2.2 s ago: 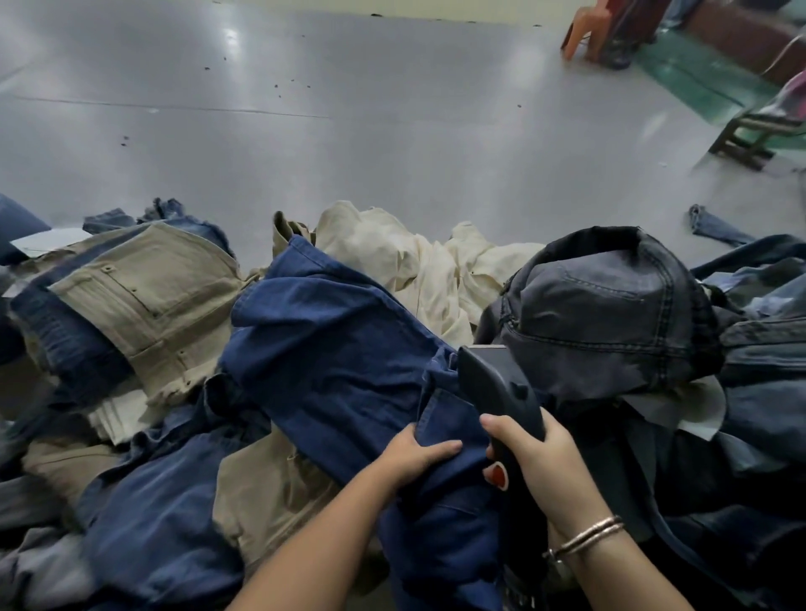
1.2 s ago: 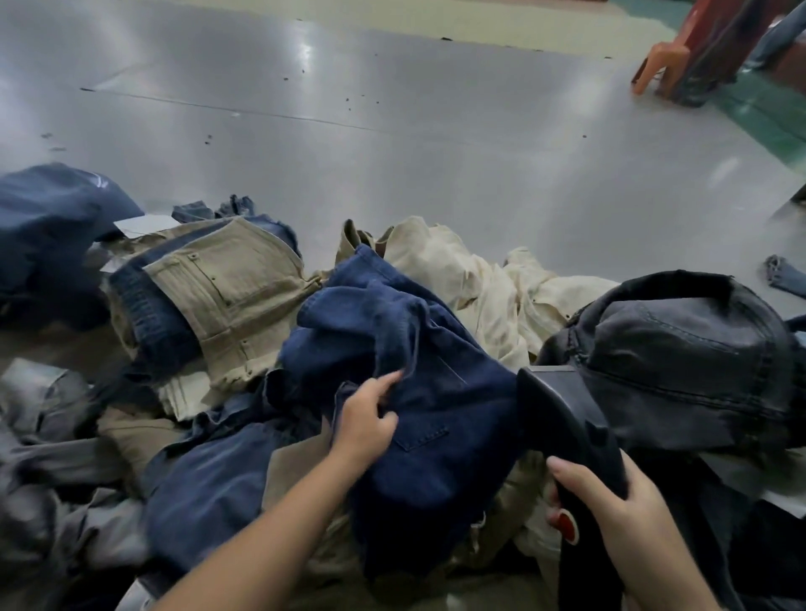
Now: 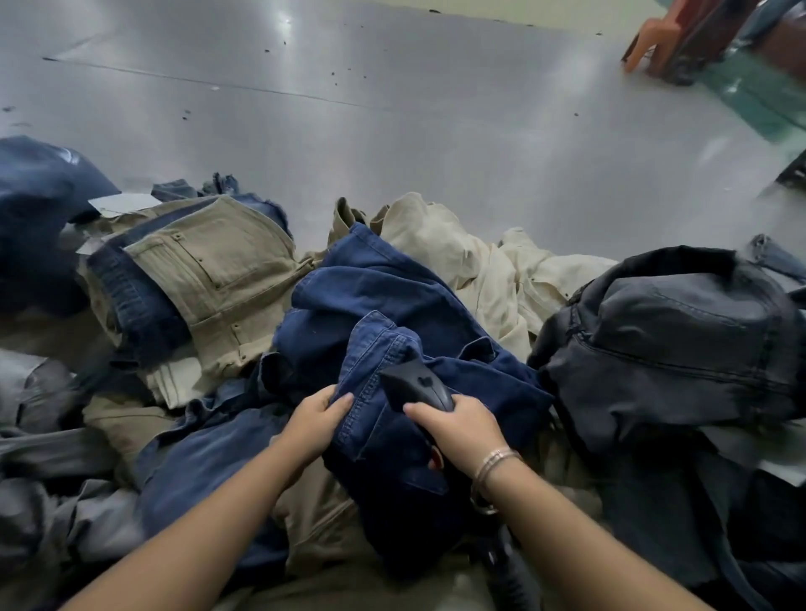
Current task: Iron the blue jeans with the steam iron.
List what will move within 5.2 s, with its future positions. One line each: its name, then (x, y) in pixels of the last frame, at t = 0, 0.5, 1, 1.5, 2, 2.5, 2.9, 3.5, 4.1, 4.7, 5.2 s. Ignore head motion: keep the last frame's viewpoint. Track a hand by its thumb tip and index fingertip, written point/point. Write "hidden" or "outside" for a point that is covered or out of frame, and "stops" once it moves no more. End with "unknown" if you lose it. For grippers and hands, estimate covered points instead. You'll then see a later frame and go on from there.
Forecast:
blue jeans: (403, 372) (386, 375) (387, 377) (393, 371) (387, 361) (413, 380) (419, 382) (415, 369) (409, 365) (411, 393) (438, 378)
black steam iron with hose: (426, 397) (477, 369) (507, 359) (497, 398) (516, 382) (516, 358) (575, 415) (553, 419) (545, 424) (561, 403) (645, 367)
left hand: (350, 397)/(361, 398) (345, 397)/(356, 395) (358, 396)/(354, 367) (433, 466)/(457, 421) (467, 414)/(447, 333) (466, 410)/(488, 425) (452, 409)/(475, 406) (449, 399)/(494, 402) (441, 396)/(463, 409) (400, 462)/(369, 423) (440, 272)/(427, 252)
right hand: (403, 403)/(416, 420) (442, 358)/(458, 375) (481, 343)/(492, 365) (460, 425)/(482, 406) (492, 422)/(497, 402) (495, 396)/(504, 381) (555, 468)/(568, 461) (543, 467)/(553, 461) (539, 472)/(546, 460) (539, 434)/(550, 432) (605, 389)/(621, 390)

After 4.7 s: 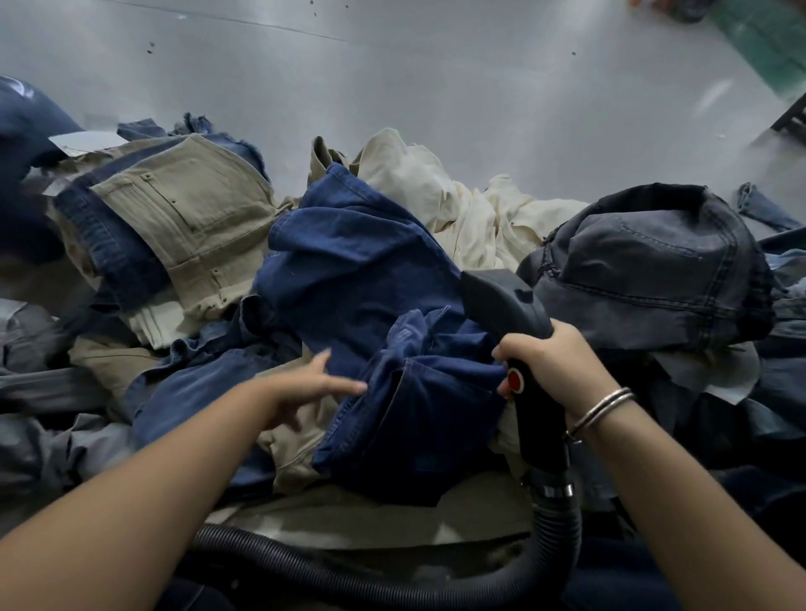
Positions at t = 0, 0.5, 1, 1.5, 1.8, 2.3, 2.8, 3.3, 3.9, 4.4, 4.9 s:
blue jeans: (384, 328) (403, 305) (393, 319) (392, 308) (395, 303) (393, 303) (388, 296) (382, 299) (387, 304) (382, 299) (379, 298)
black steam iron with hose: (516, 325) (590, 284) (581, 337) (612, 327) (583, 332) (568, 333) (501, 340) (464, 339) (465, 398) (458, 393) (427, 403)
left hand: (371, 388)/(345, 357) (402, 198)/(392, 182) (313, 291)/(313, 295) (452, 274)/(479, 252) (315, 300)/(300, 251) (354, 352)/(341, 286) (341, 323)/(339, 293) (339, 394)/(344, 373) (348, 417)/(349, 416) (339, 417)/(343, 416) (341, 404)/(346, 404)
right hand: (496, 354)/(504, 351) (553, 306)/(566, 306) (545, 358)/(560, 354) (568, 346)/(585, 347) (539, 359)/(551, 354) (528, 358)/(544, 351) (483, 379)/(489, 360) (435, 350)/(450, 343) (444, 372)/(445, 398) (436, 382)/(437, 385) (404, 399)/(409, 402)

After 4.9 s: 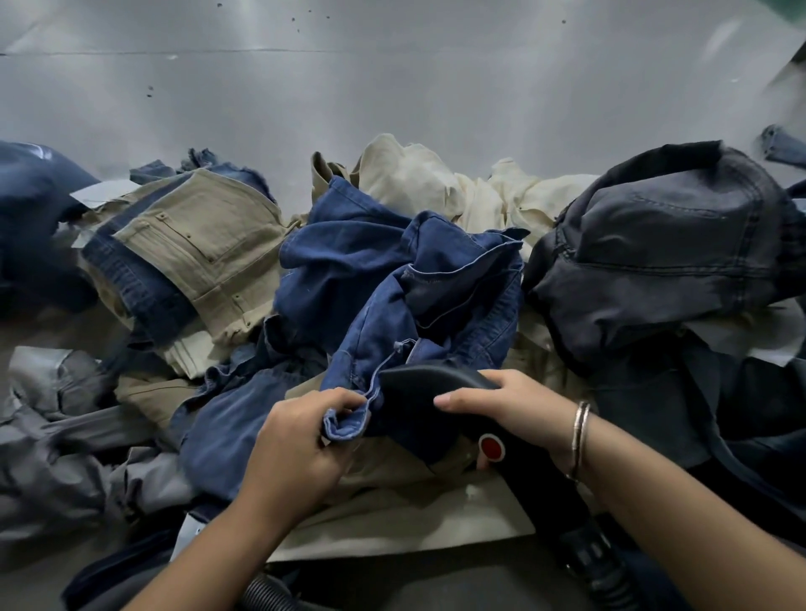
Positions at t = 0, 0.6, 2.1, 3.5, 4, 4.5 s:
blue jeans: (393, 305) (393, 305) (389, 308) (390, 313) (395, 310) (407, 317)
black steam iron with hose: (453, 403) (451, 391) (443, 355) (465, 329) (561, 320) (578, 326)
left hand: (369, 414)/(374, 413) (356, 429)/(365, 415) (393, 422)/(406, 381) (379, 425)/(380, 382) (418, 382)/(419, 344) (390, 392)/(399, 364)
right hand: (430, 402)/(436, 404) (431, 398)/(441, 398) (431, 362)/(448, 359) (449, 331)/(466, 334) (534, 317)/(548, 320) (551, 324)/(561, 326)

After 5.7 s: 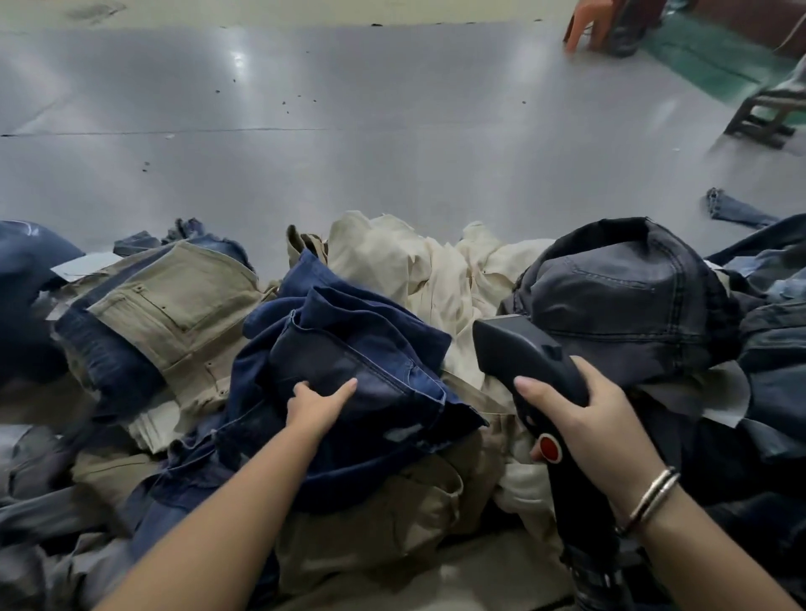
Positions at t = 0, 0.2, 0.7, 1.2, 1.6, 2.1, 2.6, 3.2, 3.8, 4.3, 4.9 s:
blue jeans: (346, 372) (345, 377) (337, 406) (353, 402) (344, 408) (323, 440) (341, 429) (321, 365) (363, 405) (374, 396) (383, 366)
black steam iron with hose: (539, 375) (524, 378) (512, 391) (498, 381) (487, 383) (473, 399) (472, 394) (576, 368) (511, 409) (553, 395) (579, 378)
left hand: (353, 379)/(302, 388) (335, 419)/(289, 410) (333, 463)/(348, 443) (346, 428)/(359, 405) (369, 460)/(363, 449) (317, 578)/(313, 574) (338, 420)/(340, 410) (274, 155)/(244, 157) (441, 358)/(454, 315) (421, 365)/(458, 325) (443, 284)/(447, 235)
right hand: (516, 378)/(526, 382) (506, 384)/(514, 383) (490, 396)/(501, 395) (475, 390)/(484, 384) (464, 391)/(474, 386) (452, 408)/(467, 406) (451, 402)/(464, 398) (557, 368)/(562, 361) (492, 425)/(499, 413) (545, 420)/(540, 390) (571, 397)/(564, 374)

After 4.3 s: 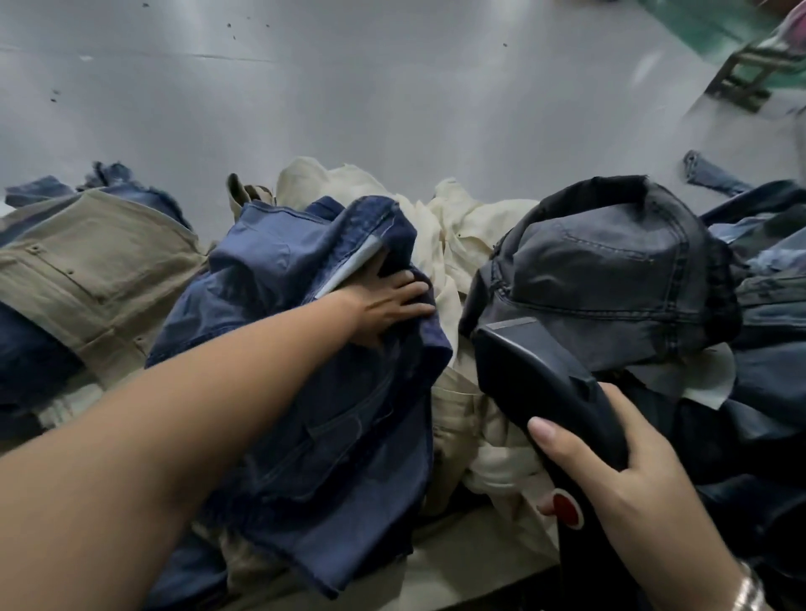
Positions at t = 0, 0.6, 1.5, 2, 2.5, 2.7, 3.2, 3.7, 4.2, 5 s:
blue jeans: (334, 378) (344, 344) (310, 337) (304, 336) (302, 341) (296, 346) (300, 354) (287, 370) (278, 376) (278, 362)
black steam iron with hose: (554, 403) (582, 376) (513, 375) (530, 427) (482, 493) (472, 517) (531, 451) (440, 530) (457, 485) (375, 485)
left hand: (388, 342)/(429, 296) (413, 249)/(419, 191) (250, 276)/(247, 261) (443, 448)/(440, 456) (459, 538)/(445, 489) (456, 549)/(453, 497) (440, 536)/(440, 480) (351, 610)/(364, 537) (352, 600)/(367, 547) (290, 485)/(286, 473)
right hand: (545, 441)/(534, 394) (574, 404)/(561, 369) (503, 404)/(497, 381) (508, 440)/(516, 433) (458, 492)/(465, 493) (453, 514)/(464, 521) (511, 442)/(517, 453) (429, 557)/(439, 530) (443, 500)/(452, 479) (362, 512)/(384, 494)

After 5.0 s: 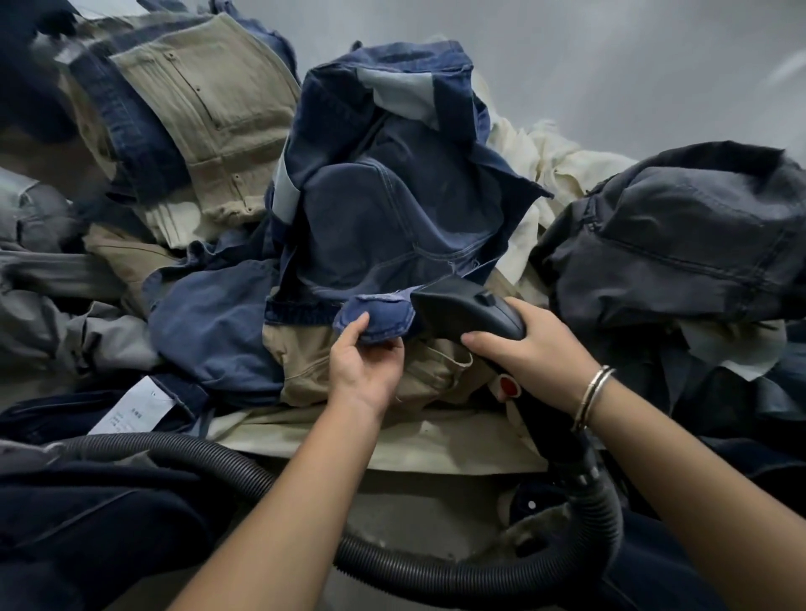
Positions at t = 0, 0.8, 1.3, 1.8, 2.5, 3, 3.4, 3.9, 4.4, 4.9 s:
black steam iron with hose: (472, 319) (451, 302) (460, 326) (498, 314) (463, 312) (497, 331) (530, 307) (522, 308) (487, 334) (487, 334)
left hand: (375, 317)/(377, 305) (418, 361)/(430, 323) (406, 352)/(420, 316) (399, 352)/(407, 307) (412, 353)/(427, 320) (405, 356)/(412, 310) (398, 353)/(400, 304) (394, 346)/(396, 297) (400, 349)/(406, 301) (408, 353)/(415, 304)
right hand: (458, 334)/(475, 330) (439, 315)/(454, 305) (450, 339)/(460, 327) (484, 327)/(492, 315) (446, 317)/(460, 316) (482, 342)/(490, 337) (510, 311)/(519, 307) (504, 314)/(513, 311) (471, 342)/(480, 338) (477, 345)/(484, 340)

